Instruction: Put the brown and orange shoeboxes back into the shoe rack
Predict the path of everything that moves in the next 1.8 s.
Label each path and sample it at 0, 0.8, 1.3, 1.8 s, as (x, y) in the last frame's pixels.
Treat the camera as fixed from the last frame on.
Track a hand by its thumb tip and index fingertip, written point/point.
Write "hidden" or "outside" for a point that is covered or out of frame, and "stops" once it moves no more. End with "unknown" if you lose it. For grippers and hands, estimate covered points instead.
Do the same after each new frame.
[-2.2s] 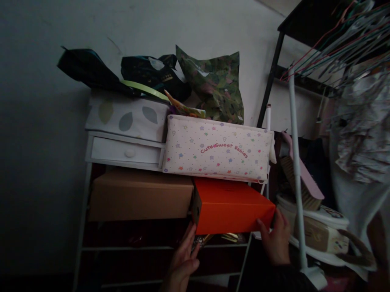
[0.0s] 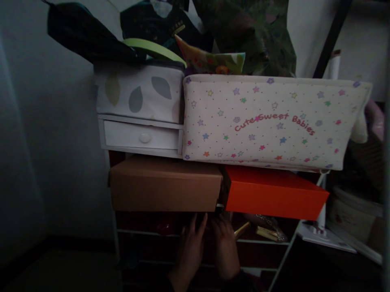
left hand: (197, 237)/(206, 214) (201, 228)/(197, 212) (167, 221)/(160, 214) (168, 221)/(164, 214)
right hand: (216, 234)/(210, 218) (207, 221)/(211, 206) (198, 239)/(198, 219) (176, 245)/(177, 217)

